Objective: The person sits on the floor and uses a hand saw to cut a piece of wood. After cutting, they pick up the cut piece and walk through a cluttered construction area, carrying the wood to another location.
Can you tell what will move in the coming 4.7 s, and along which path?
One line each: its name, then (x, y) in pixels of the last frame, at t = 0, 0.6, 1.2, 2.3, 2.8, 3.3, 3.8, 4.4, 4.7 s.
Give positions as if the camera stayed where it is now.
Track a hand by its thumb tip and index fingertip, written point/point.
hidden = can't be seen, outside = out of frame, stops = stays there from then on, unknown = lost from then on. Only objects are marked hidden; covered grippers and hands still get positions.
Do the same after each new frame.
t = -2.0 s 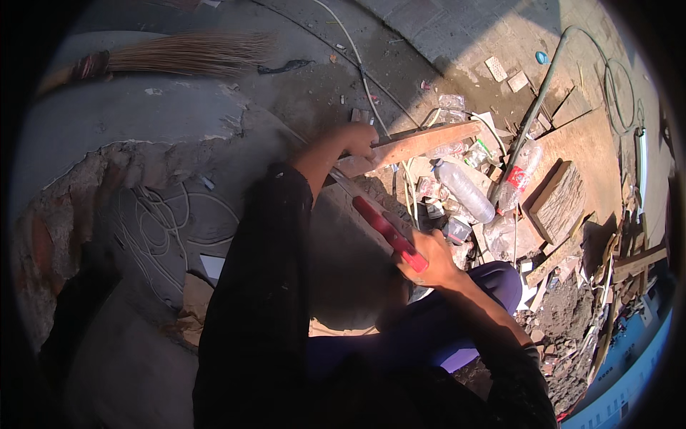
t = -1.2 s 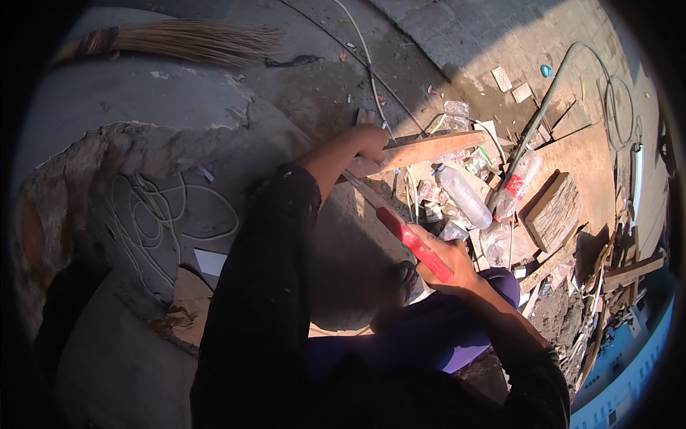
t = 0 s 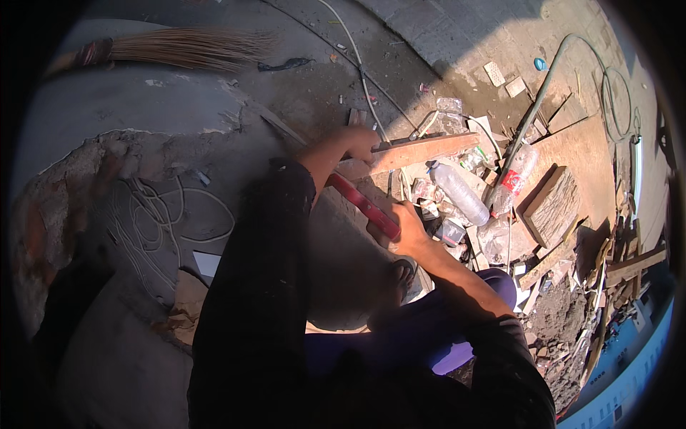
hand saw with red handle: (334, 178) (356, 201) (400, 238) (334, 205) (303, 154) (328, 189) (324, 189) (315, 182) (321, 175)
long wooden plank: (413, 152) (409, 153) (405, 147) (409, 148) (389, 166) stops
cigarette: hidden hidden hidden (387, 119) (404, 245) (449, 403) (455, 384) (440, 392) (429, 377)
left hand: (367, 161)/(364, 147) (369, 168)/(367, 155) (366, 164)/(363, 150) (389, 161)/(383, 139) (386, 316)/(442, 205) outside/(492, 409) (433, 383)/(463, 287) outside/(481, 382) outside/(480, 358)
right hand: (381, 231)/(378, 216) (400, 258)/(395, 234) (433, 282)/(422, 247) (340, 226)/(342, 204) (350, 227)/(347, 206) (353, 228)/(350, 210) (352, 233)/(348, 213) (346, 223)/(336, 190) (349, 219)/(341, 187)

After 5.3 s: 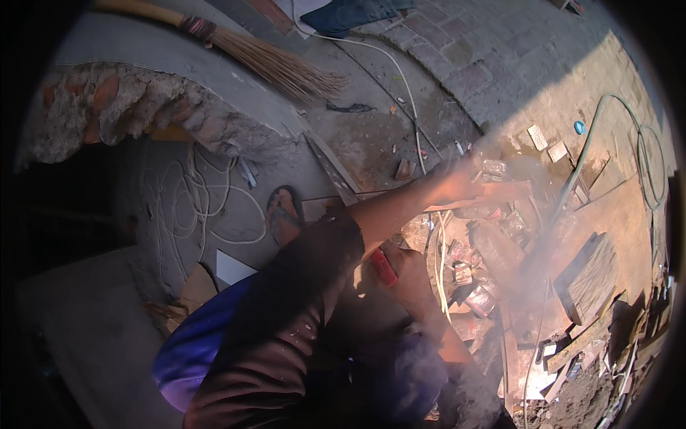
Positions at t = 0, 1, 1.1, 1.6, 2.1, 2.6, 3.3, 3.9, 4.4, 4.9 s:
hand saw with red handle: (349, 198) (368, 215) (367, 221) (400, 270) (394, 261) (377, 240) (412, 297) (414, 305) stops
long wooden plank: (456, 197) (420, 200) (414, 201) (420, 205) (438, 207) (448, 204) (450, 207) stops
cigarette: (459, 148) (468, 176) (463, 173) (469, 178) (444, 171) (444, 170) (445, 172) stops
left hand: (480, 187)/(475, 155) (467, 208)/(465, 186) (465, 204)/(462, 184) (471, 214)/(470, 189) (439, 209)/(432, 197) (435, 205)/(426, 190) (435, 213)/(429, 196) stops
right hand: (371, 269)/(376, 254) (407, 282)/(403, 259) (405, 286)/(401, 261) (401, 283)/(400, 250) (412, 316)/(416, 282) (394, 283)/(397, 247) (434, 360)/(440, 333) (438, 373)/(444, 344) (432, 372)/(437, 346) (433, 370)/(440, 343)

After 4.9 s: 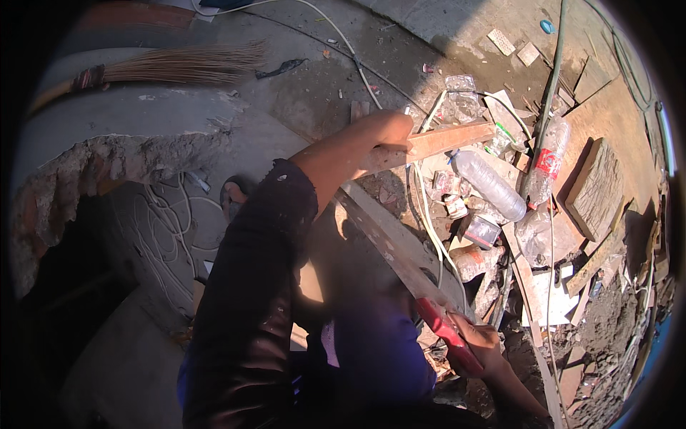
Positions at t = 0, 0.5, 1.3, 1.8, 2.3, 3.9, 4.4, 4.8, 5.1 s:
hand saw with red handle: (401, 268) (396, 258) (340, 200) (370, 232) (344, 210) (330, 191) (382, 242) (396, 254) (342, 192)
long wooden plank: (423, 146) (421, 142) (422, 145) (409, 149) (407, 148) (412, 149) (409, 145) (402, 131) (415, 134)
cigarette: (407, 110) (401, 107) (402, 110) (372, 119) (371, 119) (375, 115) hidden hidden hidden
left hand: (406, 150)/(397, 137) (405, 147)/(397, 134) (403, 150)/(394, 135) (378, 169)/(371, 150) (378, 162)/(368, 146) (383, 160)/(377, 145) (382, 162)/(374, 147) (371, 149)/(364, 134) (381, 150)/(374, 133)
right hand: (440, 332)/(440, 304) (437, 317)/(435, 289) (365, 232)/(357, 199) (411, 298)/(410, 260) (394, 267)/(387, 229) (353, 219)/(345, 192) (432, 301)/(423, 271) (451, 314)/(443, 283) (380, 235)/(374, 203)

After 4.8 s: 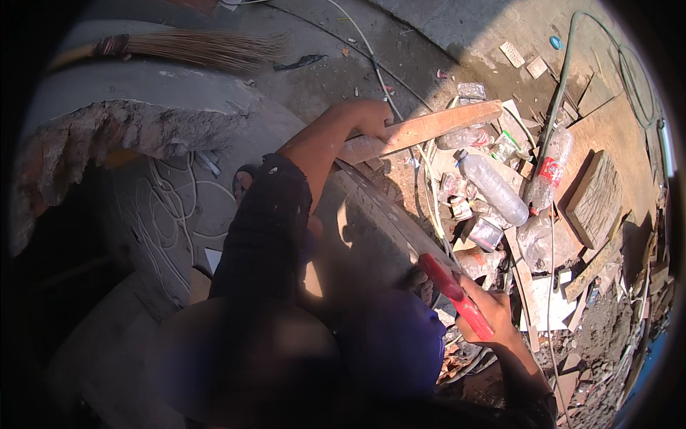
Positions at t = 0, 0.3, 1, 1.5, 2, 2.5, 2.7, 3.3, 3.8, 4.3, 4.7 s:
hand saw with red handle: (412, 245) (362, 180) (365, 176) (449, 207) (426, 194) (443, 180) (435, 174) (484, 264) (457, 323) (474, 268) (274, 203)
long wooden plank: (420, 130) (433, 135) (416, 129) (377, 120) (390, 131) (206, 264) (209, 268) (332, 172) (601, 421) hidden hidden
short wooden block: hidden hidden hidden (299, 170) (299, 170) (299, 170) (299, 170) (299, 170) (299, 170) (303, 169) (313, 157)
cigarette: hidden hidden (387, 97) (337, 89) (315, 112) hidden hidden hidden hidden (250, 174) (264, 181)
left hand: (389, 144)/(383, 130) (399, 146)/(393, 129) (386, 145)/(378, 128) (343, 135)/(333, 114) (367, 157)/(350, 137) (215, 300)/(213, 290) (231, 294)/(230, 290) (263, 222)/(261, 195) unknown
right hand: (461, 308)/(457, 275) (396, 226)/(394, 193) (394, 223)/(390, 193) (484, 263)/(481, 232) (467, 245)/(458, 211) (487, 243)/(481, 206) (474, 248)/(469, 208) (469, 321)/(488, 300) (447, 346)/(466, 326) (485, 361)/(499, 327) outside

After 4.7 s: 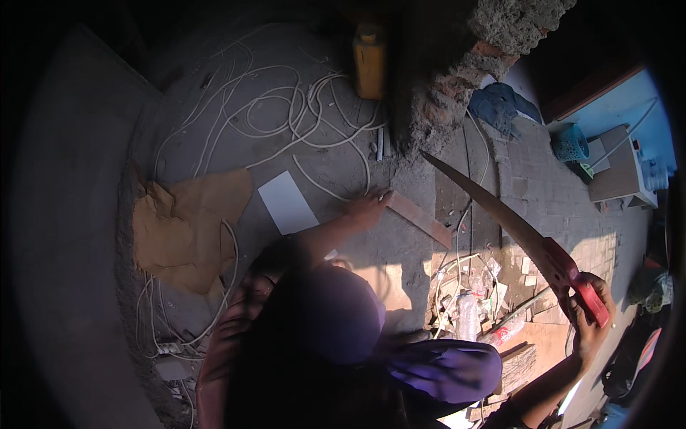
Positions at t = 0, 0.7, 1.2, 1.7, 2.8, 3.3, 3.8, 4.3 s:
hand saw with red handle: (527, 238) (387, 62) (365, 55) stops
short wooden block: (418, 218) (373, 262) (320, 205) (363, 165) (348, 212) (384, 190) (46, 260) hidden
white rectangular panel: (292, 211) (292, 211) (292, 211) (296, 220) (311, 210) (212, 180) outside outside
left hand: (376, 210)/(389, 190) (340, 277)/(337, 261) (294, 255)/(309, 250) (291, 226)/(273, 224) (300, 213)/(295, 216) (216, 216)/(219, 218) outside outside
right hand: (573, 301)/(584, 279) (407, 17)/(413, 16) (321, 174)/(331, 175) (365, 147)/(350, 164) (345, 217)/(349, 207) (377, 194)/(390, 187) (30, 289)/(32, 253) unknown

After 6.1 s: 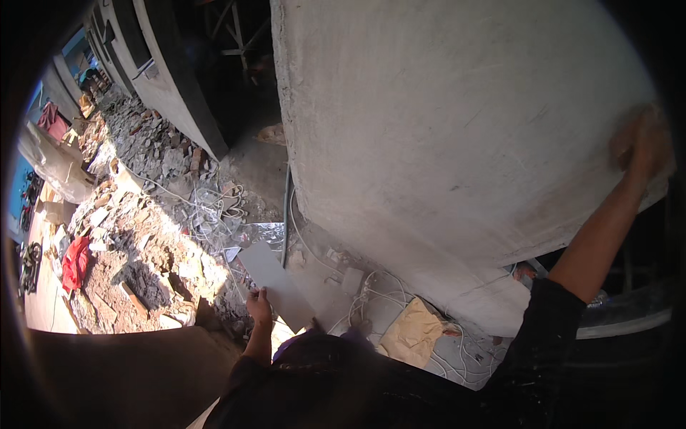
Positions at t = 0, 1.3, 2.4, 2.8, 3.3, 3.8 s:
short wooden block: (635, 139) (565, 142) (349, 275) (355, 290) (347, 297) (355, 292)
white rectangular panel: (274, 284) (276, 270) (327, 277) (342, 288) (334, 291) (339, 294)
left hand: (260, 289)/(261, 292) (277, 251)/(276, 253) (324, 267)/(323, 269) (336, 278)/(338, 274) (330, 289)/(334, 280) (340, 276)/(339, 276)
right hand: (624, 116)/(628, 133) (545, 147)/(562, 163) (346, 277)/(355, 268) (352, 285)/(351, 276) (347, 288)/(343, 279) (354, 272)/(342, 276)

